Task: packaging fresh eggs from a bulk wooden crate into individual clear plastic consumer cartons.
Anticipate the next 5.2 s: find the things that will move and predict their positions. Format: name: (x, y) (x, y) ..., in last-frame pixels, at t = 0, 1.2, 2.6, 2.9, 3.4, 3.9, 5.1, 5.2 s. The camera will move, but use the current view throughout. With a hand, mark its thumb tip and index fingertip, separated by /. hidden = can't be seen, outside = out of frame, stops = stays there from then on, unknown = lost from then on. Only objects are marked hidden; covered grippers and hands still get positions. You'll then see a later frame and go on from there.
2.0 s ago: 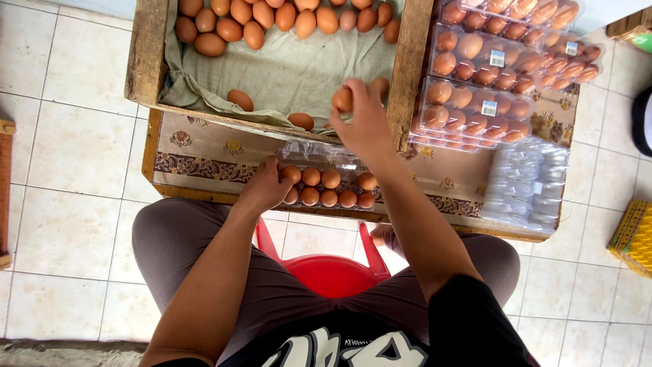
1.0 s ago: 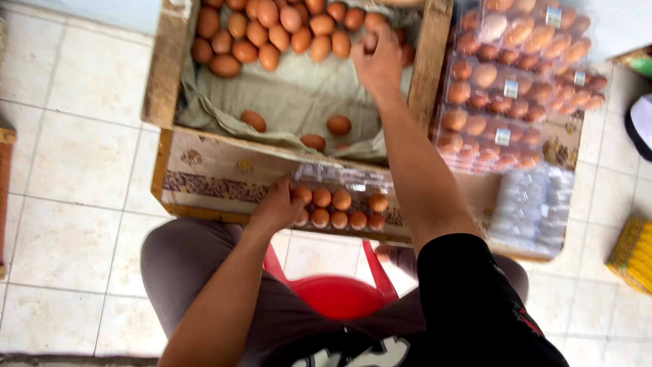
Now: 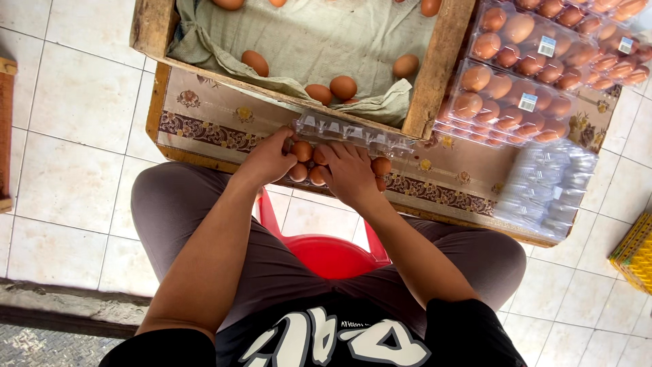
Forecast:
brown egg: (321, 155) (376, 27) (364, 50) stops
small brown egg: hidden hidden hidden hidden hidden (333, 162) (324, 153) (324, 153)
left hand: (291, 157)/(297, 140) (283, 149)/(301, 141) (268, 93)/(271, 99) outside outside (336, 174)/(341, 154) (295, 161)/(302, 149) (286, 156)/(288, 144)
right hand: (323, 168)/(322, 147) (366, 25)/(378, 18) (384, 134)/(381, 116) (390, 213)/(388, 194) (414, 201)/(416, 181) (419, 199)/(420, 178) (390, 188)/(389, 179) (390, 185)/(388, 176)

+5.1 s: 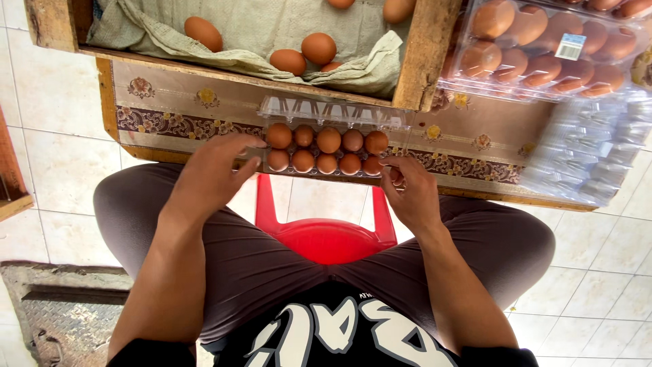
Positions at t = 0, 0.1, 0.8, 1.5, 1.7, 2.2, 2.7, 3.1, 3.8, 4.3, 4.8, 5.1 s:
left hand: (260, 159)/(268, 142) (251, 153)/(254, 135) (256, 149)/(257, 132) (267, 151)/(258, 127) (268, 148)/(262, 129) (269, 148)/(266, 130) (268, 146)/(267, 127) (268, 141)/(267, 128) (296, 175)/(294, 177) (298, 168)/(297, 178) (320, 170)/(317, 180) (323, 177)/(321, 187)
right hand: (383, 173)/(380, 163) (382, 170)/(379, 160) (399, 159)/(401, 141) (390, 156)/(386, 159) (384, 158)/(381, 158) (383, 154)/(379, 158) (389, 151)/(383, 154) (394, 148)/(384, 150) (362, 175)/(355, 177) (360, 171)/(360, 182) (336, 171)/(337, 184) (339, 171)/(339, 185)

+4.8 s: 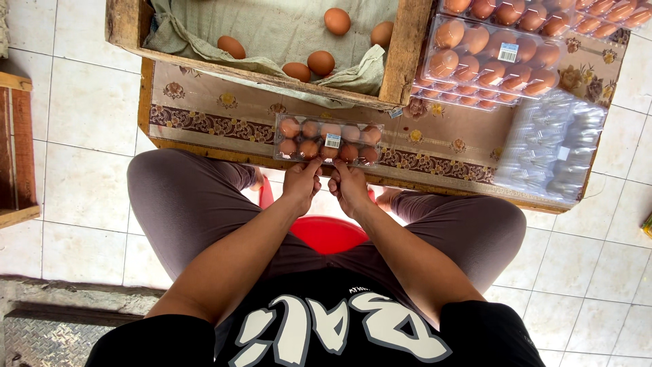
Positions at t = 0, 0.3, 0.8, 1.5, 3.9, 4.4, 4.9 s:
clear plastic egg carton: (329, 141) (329, 140) (330, 141) (415, 181) outside outside outside
small brown egg: (350, 133) (350, 133) (352, 132) (436, 165) hidden hidden hidden
small brown egg: (311, 128) (311, 128) (310, 126) (376, 162) outside outside hidden
left hand: (321, 157)/(319, 167) (324, 161)/(322, 173) (300, 140)/(287, 139) (365, 186)/(347, 158) unknown
right hand: (335, 160)/(336, 171) (338, 159)/(338, 171) (373, 145)/(381, 146) (425, 218)/(427, 191) outside outside (646, 100)/(636, 103)

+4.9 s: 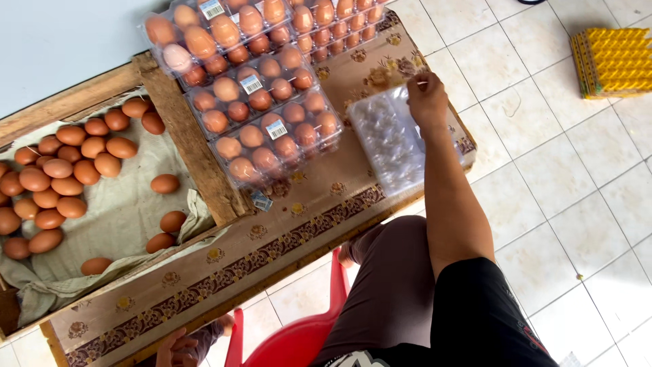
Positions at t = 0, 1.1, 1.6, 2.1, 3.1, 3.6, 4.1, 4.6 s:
right hand: (410, 75)/(410, 78) outside (384, 0)/outside (407, 147)/(418, 135) (417, 140)/(420, 132) (373, 168)/(403, 134) (389, 160)/(400, 144) (392, 156)/(393, 149)

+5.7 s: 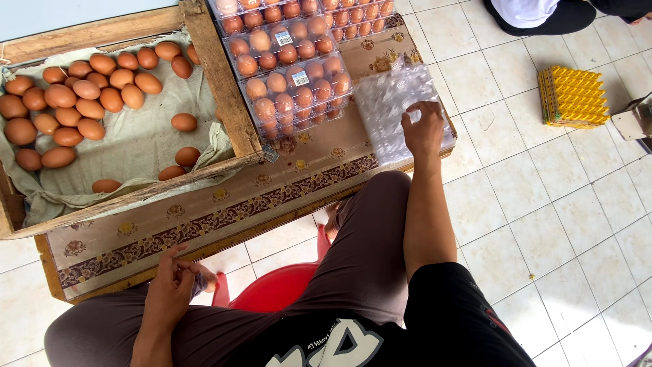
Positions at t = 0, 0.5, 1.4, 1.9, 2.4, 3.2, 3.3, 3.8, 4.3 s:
clear plastic egg carton: (401, 112) (396, 114) (359, 107) (229, 213) (227, 204) (223, 201) (223, 201) (227, 202) (231, 205)
brown egg: (187, 156) (187, 156) (187, 156) (187, 156) (187, 156) (183, 159) (183, 157) (229, 161) (263, 194)
brown egg: (105, 186) (105, 186) (105, 186) (105, 186) (105, 186) (103, 178) (80, 172) (187, 224) (193, 223)
left hand: (189, 271)/(189, 247) (352, 187)/(368, 164) (315, 113)/(330, 106) (175, 236)/(163, 211) (148, 214)/(148, 207) (112, 184)/(105, 181) (102, 183)/(87, 173) (192, 233)/(189, 216) (197, 234)/(194, 213)
right hand: (402, 116)/(407, 111) (400, 117)/(402, 116) (380, 157)/(376, 146) (254, 233)/(239, 234) (244, 242)/(235, 225) (180, 160)/(169, 151) (186, 166)/(174, 155) (220, 179)/(210, 151) (261, 202)/(258, 184)

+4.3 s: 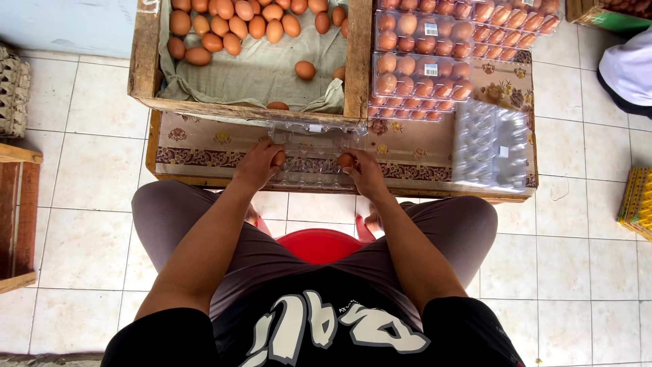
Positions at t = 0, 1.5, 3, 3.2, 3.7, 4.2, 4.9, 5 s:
brown egg: (346, 160) (336, 148) (336, 148) (336, 148) (336, 148) (336, 148) hidden hidden
brown egg: (305, 70) (298, 69) (319, 153) (317, 151) (313, 142) (313, 142) hidden hidden
brown egg: (277, 106) (269, 98) (290, 153) stops
light brown egg: (340, 73) (340, 73) (340, 73) (340, 73) (345, 71) (318, 86) (304, 151) (304, 152)
elongated brown egg: (198, 56) (198, 56) (198, 56) (198, 56) (198, 56) (194, 47) (265, 169) (269, 172)
left hand: (277, 169)/(283, 150) (278, 98)/(278, 92) (288, 164)/(290, 146) (287, 163)/(289, 137) (227, 100)/(231, 85) (204, 64)/(202, 47) (274, 174)/(262, 160) (278, 180)/(266, 165)
right hand: (343, 166)/(347, 149) (305, 84)/(297, 76) (318, 163)/(315, 145) (315, 161)/(314, 147) (332, 78)/(331, 74) (315, 98)/(313, 80) (304, 163)/(302, 144) (305, 164)/(302, 145)

